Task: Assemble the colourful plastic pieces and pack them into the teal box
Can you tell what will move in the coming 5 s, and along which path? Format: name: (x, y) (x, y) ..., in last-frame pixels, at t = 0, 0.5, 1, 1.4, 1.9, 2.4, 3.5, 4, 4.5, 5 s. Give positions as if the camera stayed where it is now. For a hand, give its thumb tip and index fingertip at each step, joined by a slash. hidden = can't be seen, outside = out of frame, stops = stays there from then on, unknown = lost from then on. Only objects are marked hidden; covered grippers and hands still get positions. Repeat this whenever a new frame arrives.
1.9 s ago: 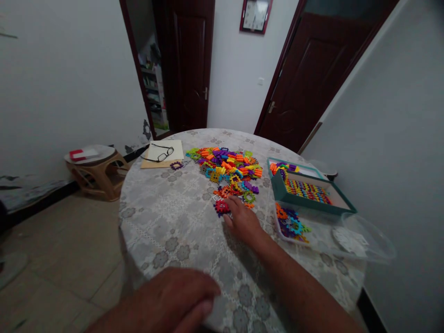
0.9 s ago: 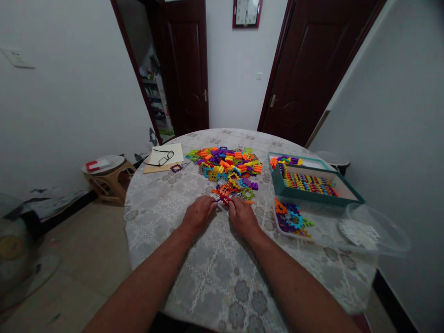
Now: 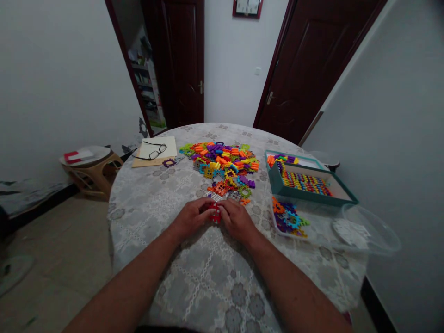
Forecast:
left hand: (214, 210)/(216, 205) (216, 213)/(216, 213) (213, 212)/(215, 208) (218, 216)/(217, 213) (216, 218)/(216, 214) (213, 218)/(216, 209) (214, 219)/(216, 214) stops
right hand: (222, 206)/(216, 205) (235, 202)/(234, 193) (227, 216)/(215, 204) (239, 200)/(240, 192) (243, 199)/(244, 196) (224, 206)/(221, 206) (230, 201)/(226, 194) (229, 201)/(228, 191) (227, 205)/(226, 202) (228, 208)/(227, 206)

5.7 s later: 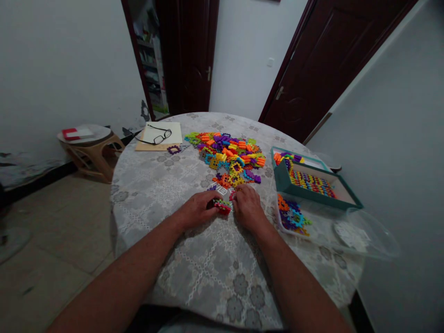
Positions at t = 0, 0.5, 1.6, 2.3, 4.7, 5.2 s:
stack of red and green plastic pieces: (222, 207) (222, 207) (218, 202) (222, 203) (288, 164) (289, 163)
right hand: (235, 200)/(233, 197) (236, 199)/(233, 201) (219, 208)/(218, 201) (224, 210)/(222, 205) (293, 159)/(290, 168) unknown

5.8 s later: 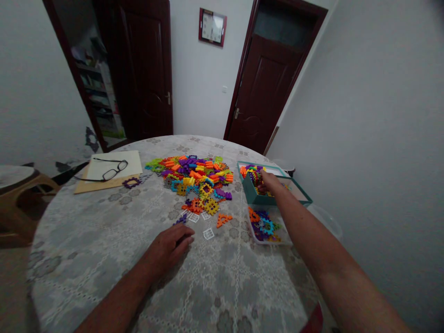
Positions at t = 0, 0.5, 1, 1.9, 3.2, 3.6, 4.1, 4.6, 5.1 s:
white square plastic insert: (208, 234) (208, 234) (208, 234) (211, 238) (212, 235) (211, 238) (211, 237) (272, 223) hidden
purple plastic triangle: (182, 219) (182, 219) (183, 223) (187, 224) (187, 226) (194, 218) (197, 212) (196, 207) (189, 204)
left hand: (191, 238)/(194, 238) (186, 235)/(189, 236) (179, 227)/(180, 217) (182, 233)/(190, 218) (184, 229)/(188, 227) (190, 221)/(193, 219) (196, 218)/(198, 208) (196, 214)/(197, 205) (189, 209)/(191, 199)
right hand: (261, 171)/(258, 178) (262, 187)/(253, 188) (210, 246)/(204, 238) (212, 243)/(208, 233) (216, 236)/(213, 238) (215, 238)/(211, 239) (214, 239)/(211, 239) (266, 216)/(262, 216) (293, 208)/(288, 202)

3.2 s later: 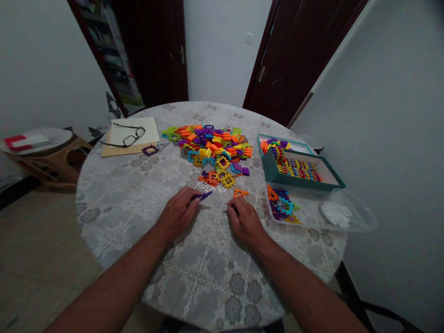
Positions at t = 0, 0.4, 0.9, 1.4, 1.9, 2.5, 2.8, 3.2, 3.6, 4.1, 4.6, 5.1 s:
white square plastic insert: (226, 207) (225, 210) (225, 209) (296, 206) hidden hidden hidden hidden hidden hidden hidden hidden
purple plastic triangle: (202, 196) (209, 189) (212, 184) (212, 179) (205, 176) (220, 204) (219, 199) (217, 201) (217, 204) (219, 202) (262, 184) hidden
orange plastic triangle: (240, 193) (240, 193) (240, 193) (240, 193) (240, 193) (235, 196) (227, 199) (221, 199) (221, 202) (221, 200) (263, 182) (284, 195)
left hand: (200, 200)/(203, 197) (206, 192)/(209, 190) (211, 190)/(213, 181) (211, 186)/(212, 177) (204, 180)/(206, 171) (214, 206)/(217, 205) (213, 203)/(217, 199) (216, 204)/(215, 202) (216, 205)/(213, 205) (217, 204)/(214, 203) (209, 185)/(208, 184) (201, 183)/(204, 173)
right hand: (231, 209)/(227, 209) (229, 210)/(225, 211) (229, 211)/(225, 211) (290, 198)/(284, 197) (323, 192)/(318, 185) (244, 200)/(240, 196) (232, 202)/(230, 203) (226, 203)/(223, 205) (232, 189)/(232, 179) (222, 205)/(220, 203) (267, 188)/(265, 184) (305, 192)/(301, 183)

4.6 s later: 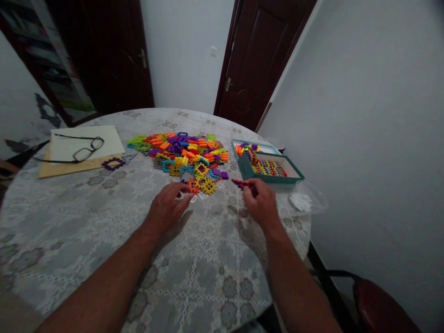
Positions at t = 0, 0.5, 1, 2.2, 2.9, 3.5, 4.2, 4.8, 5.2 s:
orange plastic triangle: (242, 183) (261, 193) hidden hidden hidden hidden hidden hidden hidden
blue square plastic frame: (262, 203) (262, 203) (262, 203) (280, 186) (194, 201) (198, 201) (208, 198) (193, 206) (172, 190)
orange plastic triangle: (194, 186) (194, 186) (194, 186) (194, 186) (194, 186) (194, 186) (194, 186) (194, 195) (194, 201)
left hand: (190, 195)/(188, 193) (181, 194)/(183, 183) (181, 194)/(182, 188) (182, 195)/(181, 186) (183, 197)/(185, 188) (183, 200)/(186, 194) (180, 190)/(179, 193) (190, 202)/(193, 197) (174, 186)/(172, 181)
right hand: (246, 189)/(243, 186) (277, 187)/(272, 180) (268, 198)/(264, 198) (290, 187)/(289, 181) (202, 204)/(197, 197) (207, 202)/(203, 197) (214, 198)/(209, 192) (201, 206)/(193, 200) (200, 207)/(194, 203)

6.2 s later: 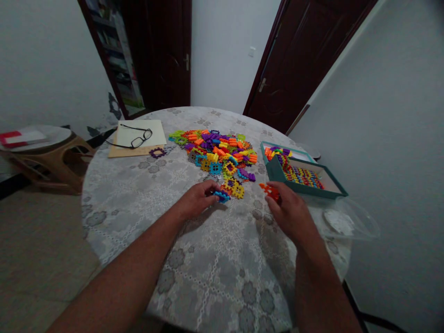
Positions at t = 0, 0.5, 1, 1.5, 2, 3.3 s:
orange plastic triangle: (270, 191) (277, 199) (292, 208) stops
yellow square plastic piece: (237, 191) (237, 191) (235, 190) (232, 195) (227, 196) (225, 199)
right hand: (268, 198)/(266, 184) (281, 196)/(280, 188) (237, 195)/(236, 184) (231, 202)/(233, 186) (231, 205)/(223, 191) (236, 196)/(232, 198)

